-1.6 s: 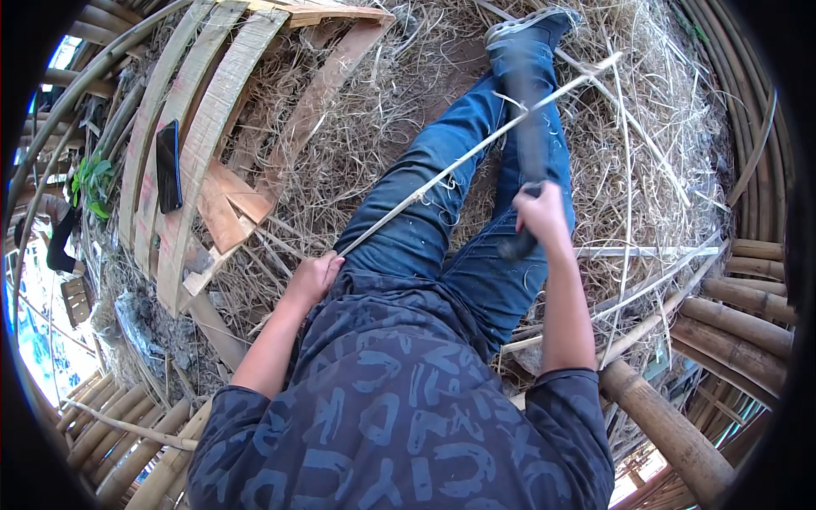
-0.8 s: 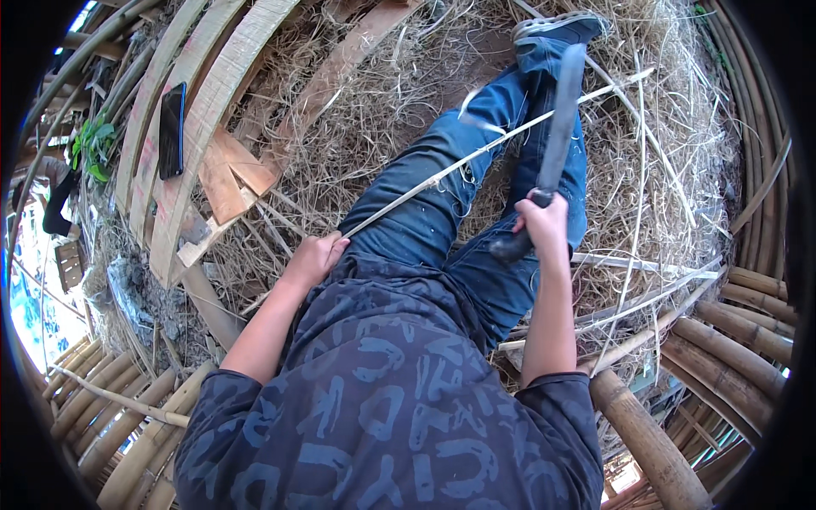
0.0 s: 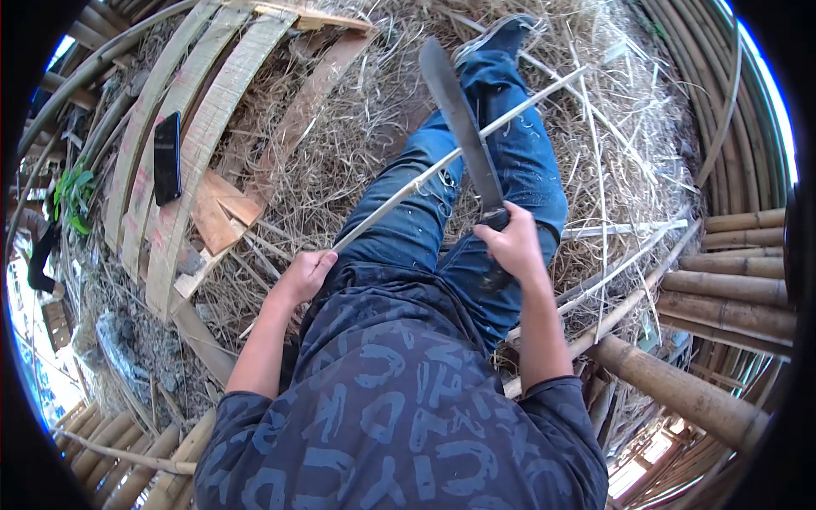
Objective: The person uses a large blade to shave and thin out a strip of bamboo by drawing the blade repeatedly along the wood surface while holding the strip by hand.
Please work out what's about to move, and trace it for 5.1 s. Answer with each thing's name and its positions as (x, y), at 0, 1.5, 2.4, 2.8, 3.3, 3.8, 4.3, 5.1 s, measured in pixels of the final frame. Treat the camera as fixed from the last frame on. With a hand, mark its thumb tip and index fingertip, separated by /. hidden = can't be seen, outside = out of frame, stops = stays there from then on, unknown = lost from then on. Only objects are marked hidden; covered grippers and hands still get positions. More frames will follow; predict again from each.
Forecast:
large machete with black handle: (478, 163) (649, 254) (668, 230) (675, 225) (673, 218) (559, 190) (625, 205) (625, 206)
long thin bamboo strip: (456, 153) (550, 268) (556, 226) (560, 226) (563, 229) (561, 228) (554, 219) (548, 222)
left hand: (334, 254)/(328, 266) (362, 296)/(348, 298) (371, 289)/(363, 292) stops
right hand: (479, 229)/(485, 220) (614, 294)/(618, 293) (643, 278)/(644, 278) (640, 273)/(641, 272) (644, 264)/(647, 263) (577, 279)/(577, 268) (605, 276)/(609, 268) (616, 281)/(617, 273)

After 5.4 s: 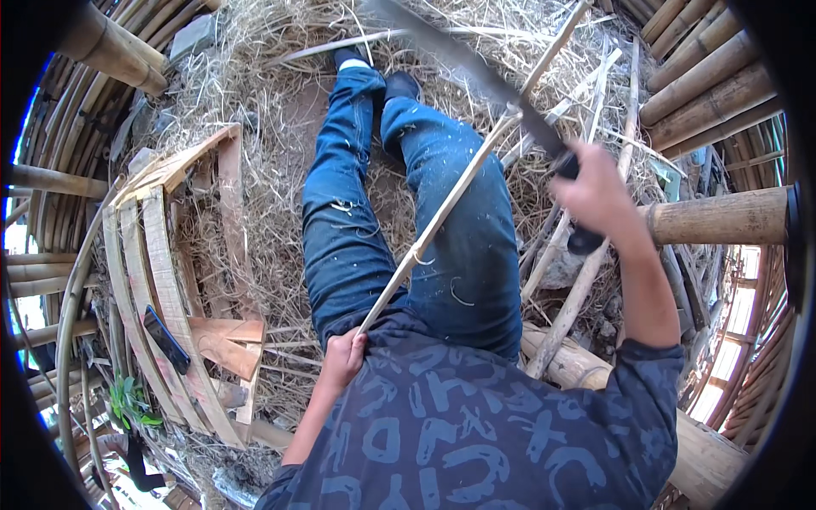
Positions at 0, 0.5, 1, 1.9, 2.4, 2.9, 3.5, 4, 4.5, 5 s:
large machete with black handle: (513, 99) (461, 153) (485, 139) (443, 202) (444, 189) (439, 213) (421, 244) (452, 60) (233, 31) outside
long thin bamboo strip: (477, 162) (485, 171) (484, 165) (485, 172) (482, 172) (479, 174) (471, 181) (331, 186) (276, 139) (316, 114)
left hand: (362, 332)/(364, 338) (369, 325)/(369, 334) (370, 327)/(371, 337) (371, 328)/(373, 335) (372, 327)/(373, 335) (373, 325)/(373, 335) (372, 326)/(370, 336) (319, 360)/(322, 369) (305, 378)/(308, 384) (326, 366)/(321, 375)
right hand: (559, 180)/(556, 167) (538, 222)/(533, 196) (539, 224)/(537, 206) (535, 255)/(525, 237) (526, 252)/(521, 228) (523, 269)/(515, 251) (514, 282)/(507, 261) (503, 155)/(517, 124) (316, 59)/(327, 36) outside

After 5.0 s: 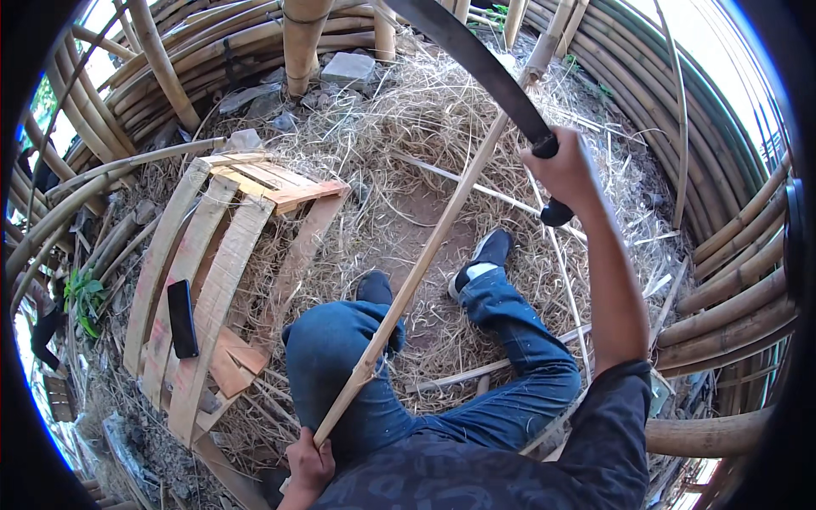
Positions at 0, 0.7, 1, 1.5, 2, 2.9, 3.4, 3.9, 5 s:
large machete with black handle: (497, 83) (493, 55) (488, 77) (524, 114) (571, 173) (555, 173) (557, 191) (575, 169) (537, 168)
long thin bamboo strip: (433, 242) (430, 232) (426, 242) (429, 266) (454, 289) (445, 275) (451, 279) (451, 286) (432, 301)
left hand: (327, 438)/(316, 441) (326, 431)/(311, 438) (326, 431)/(313, 436) (321, 431)/(307, 432) (321, 429)/(307, 428) (322, 428)/(303, 434) (325, 427)/(305, 433) (324, 427)/(303, 432) (340, 425)/(318, 430)
right hand: (527, 153)/(537, 151) (508, 131)/(520, 136) (515, 158)/(522, 160) (519, 195)/(526, 202) (556, 241)/(560, 248) (563, 243)/(568, 243) (560, 263)/(564, 259) (560, 250)/(566, 246) (529, 248)/(534, 243)

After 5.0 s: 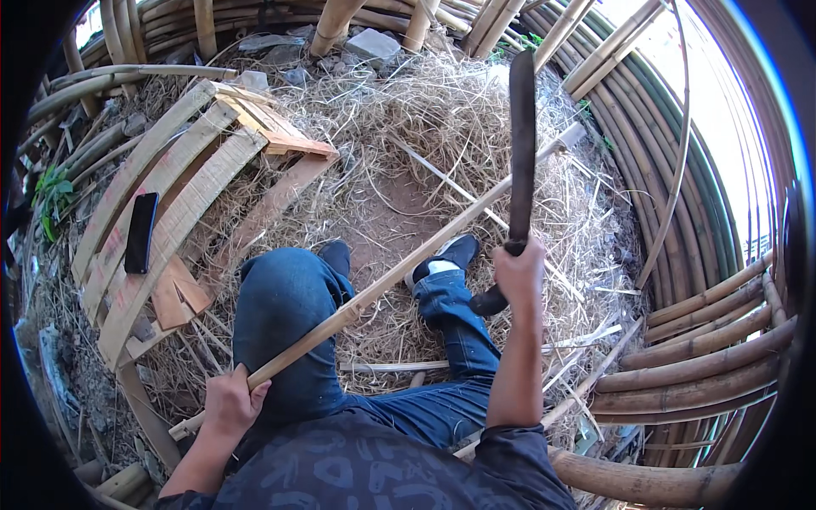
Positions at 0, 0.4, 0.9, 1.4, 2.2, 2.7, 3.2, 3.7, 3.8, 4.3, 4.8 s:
large machete with black handle: (523, 178) (509, 166) (468, 176) (555, 140) (539, 164) (534, 174) (539, 167) (513, 168) (553, 158) (536, 163) (492, 162)
long thin bamboo strip: (389, 278) (391, 269) (370, 274) (392, 270) (385, 272) (385, 273) (387, 275) (386, 269) (392, 272) (383, 271) (377, 269)
left hand: (269, 381)/(246, 383) (264, 379)/(240, 380) (261, 383)/(239, 380) (256, 377)/(236, 385) stops
right hand: (496, 250)/(502, 247) (498, 247)/(502, 244) (452, 252)/(457, 249) (531, 219)/(534, 219) (511, 224)/(512, 230) (504, 235)/(507, 240) (530, 236)/(531, 238) (513, 246)/(514, 246) (522, 238)/(525, 237) (509, 229)/(510, 234) (483, 243)/(488, 235)

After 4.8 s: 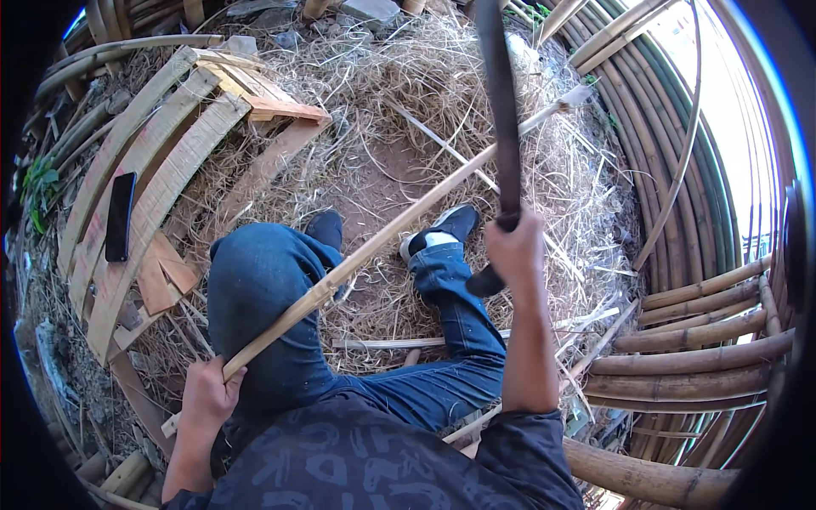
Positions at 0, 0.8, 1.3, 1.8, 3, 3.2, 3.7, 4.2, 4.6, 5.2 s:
large machete with black handle: (507, 134) (522, 154) (559, 120) (501, 142) (462, 154) (511, 146) (450, 171) (520, 167) (497, 193) (464, 205)
long thin bamboo strip: (376, 245) (368, 257) (384, 248) (364, 231) (370, 245) (376, 246) (368, 249) (374, 256) (369, 272) (359, 266)
left hand: (241, 366)/(226, 374) (241, 366)/(227, 371) (242, 362)/(229, 371) (239, 364)/(226, 370) (238, 365)/(226, 371) (241, 363)/(227, 371) (243, 363)/(227, 372) (247, 357)/(230, 367) (251, 358)/(233, 368) (255, 357)/(235, 369)
right hand: (494, 222)/(499, 213) (498, 220)/(499, 222) (515, 206)/(518, 211) (472, 229)/(476, 234) (464, 248)/(470, 244) (473, 244)/(478, 243) (433, 271)/(439, 271) (469, 263)/(474, 254) (447, 283)/(453, 281) (427, 311)/(434, 305)

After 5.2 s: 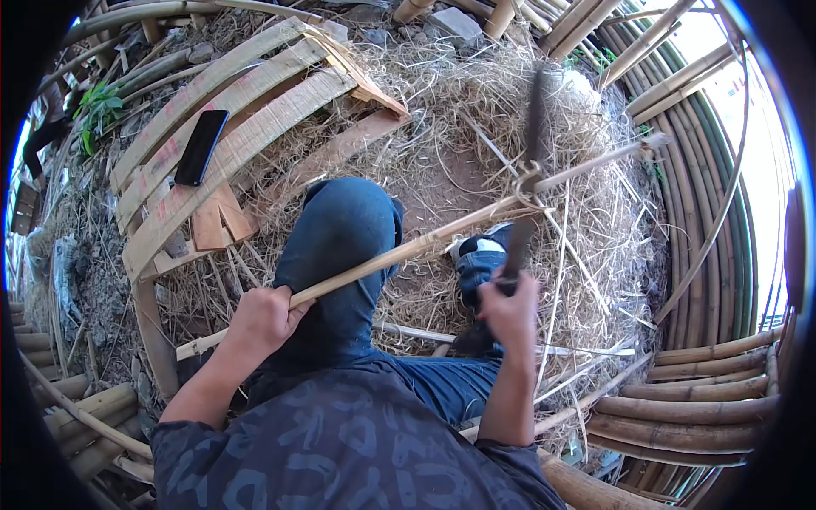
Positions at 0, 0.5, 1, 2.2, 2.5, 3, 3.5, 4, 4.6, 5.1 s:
large machete with black handle: (527, 204) (468, 225) (453, 242) (450, 242) (456, 228) (430, 235) (431, 235) (427, 235) (471, 239) (637, 305)
long thin bamboo strip: (427, 241) (430, 235) (422, 216) (417, 216) (422, 214) (422, 223) (430, 229) (428, 236) (434, 242) (455, 317)
left hand: (308, 304)/(282, 312) (304, 299)/(278, 307) (300, 293)/(276, 305) (297, 289)/(276, 298) (296, 292)/(273, 302) (296, 295)/(275, 302) (288, 296)/(277, 301) (295, 299)/(275, 305) (299, 299)/(275, 307) (308, 347)/(281, 365)
right hand: (480, 290)/(487, 286) (448, 321)/(462, 309) (431, 328)/(440, 316) (428, 334)/(439, 319) (454, 314)/(462, 303) (445, 320)/(446, 304) (446, 318)/(451, 312) (445, 326)/(445, 311) (447, 333)/(456, 326) (547, 341)/(558, 342)

